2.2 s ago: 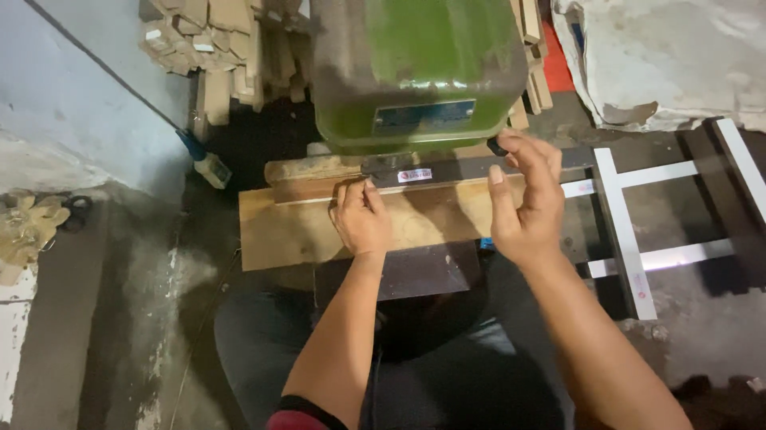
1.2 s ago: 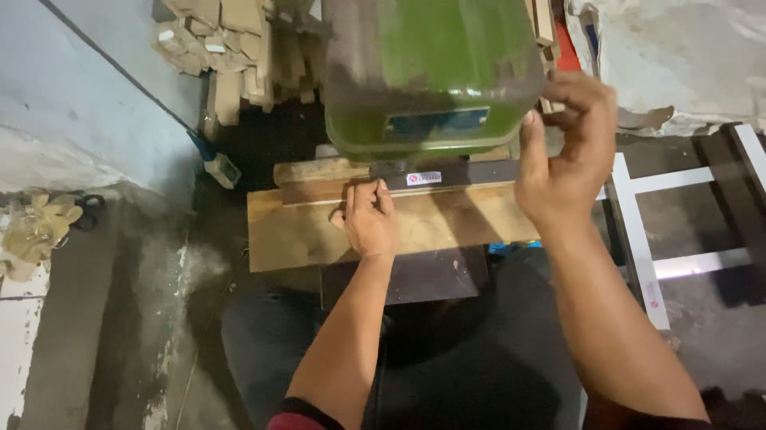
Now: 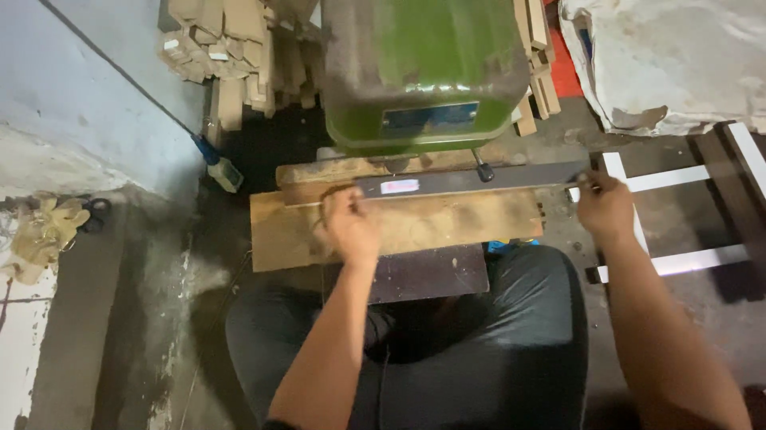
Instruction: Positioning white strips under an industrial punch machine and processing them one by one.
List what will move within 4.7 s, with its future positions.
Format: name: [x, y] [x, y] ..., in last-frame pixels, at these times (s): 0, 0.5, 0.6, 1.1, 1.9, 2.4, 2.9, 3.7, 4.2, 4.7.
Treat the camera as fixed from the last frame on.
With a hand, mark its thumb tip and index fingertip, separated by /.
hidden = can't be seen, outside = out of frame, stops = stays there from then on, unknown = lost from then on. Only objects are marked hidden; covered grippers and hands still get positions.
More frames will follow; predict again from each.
dark gray laminated wood strip: [473, 180] [344, 190] [341, 187] [343, 185] [342, 184] [341, 187] [343, 188] [344, 189] [344, 188] [334, 190]
machine feed lever with black knob: [485, 172] [485, 172] [485, 172] [485, 172] [506, 155] [539, 73] [505, 147] [541, 66] [498, 158] [490, 173]
left hand: [357, 199]/[361, 197] [234, 208]/[227, 210] [233, 204]/[222, 208] [259, 192]/[233, 195] [385, 196]/[382, 181] [376, 196]/[376, 179] [384, 196]/[374, 181] [372, 203]/[377, 182] [384, 197]/[377, 180] [391, 199]/[380, 181]
right hand: [583, 180]/[580, 179] [458, 186]/[460, 185] [456, 187]/[458, 185] [459, 187]/[463, 187] [448, 102]/[441, 110] [521, 79]/[522, 57] [508, 162]/[509, 150] [529, 66]/[528, 70] [484, 113]/[476, 122] [441, 192]/[448, 194]

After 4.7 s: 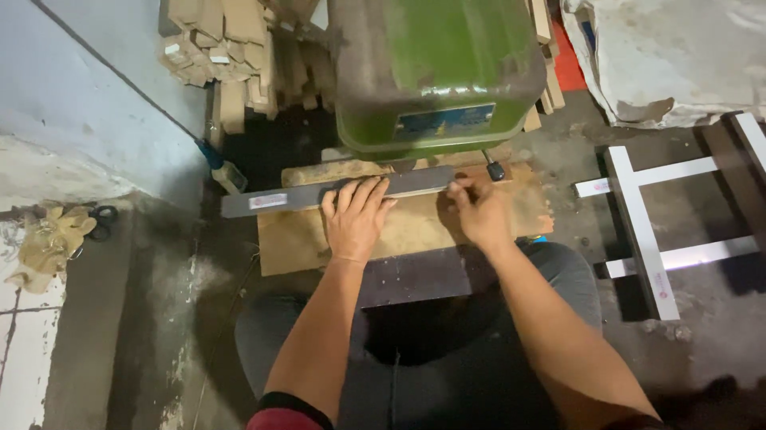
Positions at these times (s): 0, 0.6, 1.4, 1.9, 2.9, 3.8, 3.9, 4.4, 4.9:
dark gray laminated wood strip: [339, 192] [297, 202] [299, 196] [300, 198] [298, 200] [299, 199] [298, 199] [302, 201] [404, 204]
machine feed lever with black knob: [494, 170] [494, 170] [493, 173] [533, 22] [514, 146] [519, 128] [500, 152] [496, 170] [496, 170]
left hand: [396, 200]/[384, 182] [392, 199]/[386, 184] [391, 195]/[387, 182] [378, 197]/[387, 182] [394, 198]/[383, 184] [388, 198]/[385, 185] [387, 201]/[384, 186] [221, 205]/[170, 203] [315, 224]/[283, 208]
right hand: [447, 192]/[453, 194] [415, 192]/[414, 196] [495, 169]/[488, 193] [478, 29]/[470, 28] [519, 166]/[513, 148] [503, 91]/[496, 73] [490, 131]/[486, 119] [422, 193]/[421, 189] [527, 175]/[527, 179]

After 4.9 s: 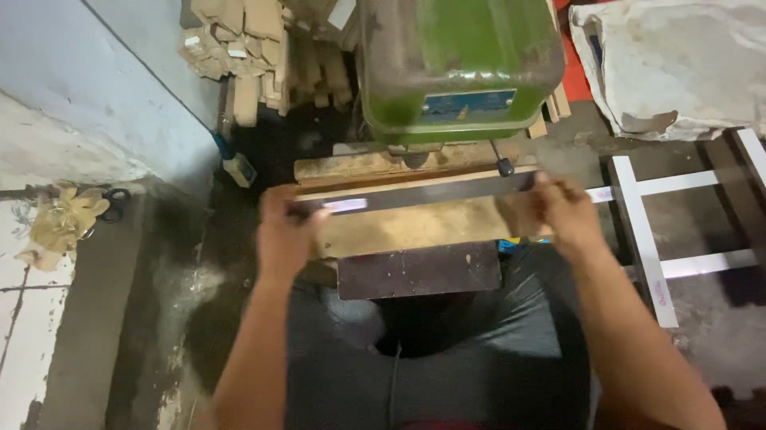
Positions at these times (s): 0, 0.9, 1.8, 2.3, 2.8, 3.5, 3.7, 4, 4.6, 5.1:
dark gray laminated wood strip: [413, 196] [485, 173] [482, 172] [430, 178] [335, 184] [335, 184] [335, 183] [336, 183] [336, 184] [324, 197]
machine feed lever with black knob: [505, 166] [505, 166] [519, 155] [502, 167] [502, 167] [502, 167] [502, 167] [511, 152] [499, 167] [512, 168]
left hand: [327, 210]/[296, 193] [396, 180]/[391, 167] [393, 185]/[388, 168] [374, 185]/[372, 172] [334, 191]/[326, 165] [394, 185]/[389, 169] [394, 186]/[389, 170] [395, 185]/[388, 169] [395, 184]/[390, 169] [348, 205]/[352, 190]
right hand: [533, 174]/[533, 178] [593, 155]/[599, 159] [495, 158]/[504, 174] [550, 183]/[550, 152] [440, 190]/[442, 175] [455, 180]/[465, 173] [521, 150]/[511, 170] [491, 157]/[497, 163] [514, 165]/[496, 159] [527, 242]/[518, 228]

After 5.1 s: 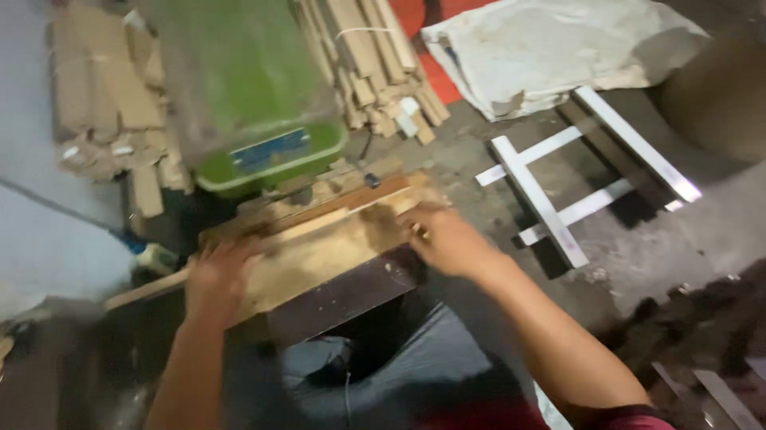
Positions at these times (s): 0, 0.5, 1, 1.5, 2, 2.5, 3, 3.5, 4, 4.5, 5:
dark gray laminated wood strip: [233, 257] [327, 288] outside outside outside outside hidden hidden hidden hidden hidden
white laminated wood strip: [539, 201] [539, 201] [539, 201] [539, 201] [539, 201] [539, 201] [539, 201] [532, 179] [627, 137] [448, 197] [348, 229]
left hand: [255, 257]/[255, 241] [281, 325]/[346, 272] outside outside outside [607, 220]/[611, 211] [544, 239]/[537, 230] [550, 240]/[541, 234] [565, 214]/[552, 208] [365, 244]/[368, 235] [239, 274]/[242, 290]
right hand: [406, 236]/[396, 227] [490, 364]/[514, 346] outside outside outside [629, 263]/[635, 269] [558, 236]/[570, 226] [555, 230]/[571, 224] [559, 199]/[560, 208] [529, 167]/[533, 166] [418, 183]/[429, 184]

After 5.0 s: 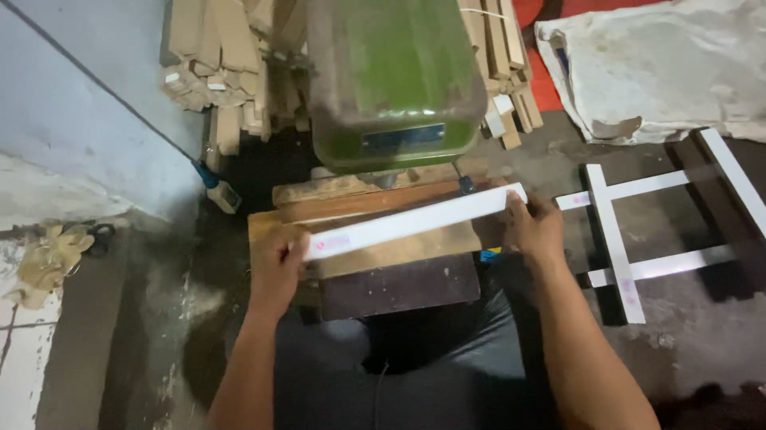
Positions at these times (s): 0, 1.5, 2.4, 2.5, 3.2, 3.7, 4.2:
white laminated wood strip: [415, 222] [382, 196] stops
machine feed lever with black knob: [466, 184] [466, 184] [466, 173] [477, 170] [498, 119] [472, 159] [490, 135]
left hand: [303, 241]/[300, 255] [299, 222]/[274, 211] [365, 212]/[360, 198] stops
right hand: [503, 194]/[513, 197] [489, 182]/[490, 180] [448, 177]/[452, 187] [448, 166]/[451, 175] [487, 131]/[474, 86] [476, 172]/[469, 155] [482, 142]/[479, 127]

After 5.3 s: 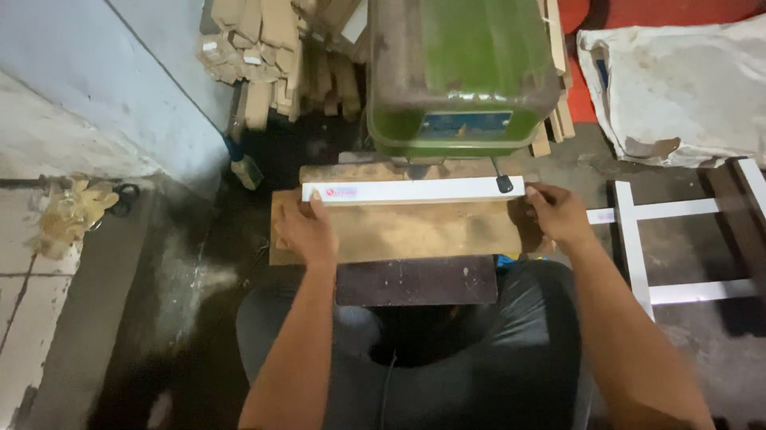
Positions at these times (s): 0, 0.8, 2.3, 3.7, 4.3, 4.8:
white laminated wood strip: [413, 189] [462, 189] [464, 189] [465, 187] [469, 192] [473, 191]
machine feed lever with black knob: [504, 183] [504, 183] [556, 59] [558, 122] [509, 183] [500, 181]
left hand: [317, 193]/[297, 195] [353, 195]/[353, 190] [394, 206]/[398, 194] [395, 204]/[395, 193] [396, 204]/[390, 194] [364, 197]/[361, 203]
right hand: [530, 192]/[531, 191] [569, 189]/[569, 192] [509, 90]/[508, 59] [549, 124]/[550, 111] [511, 174]/[502, 182] [575, 186]/[579, 186]

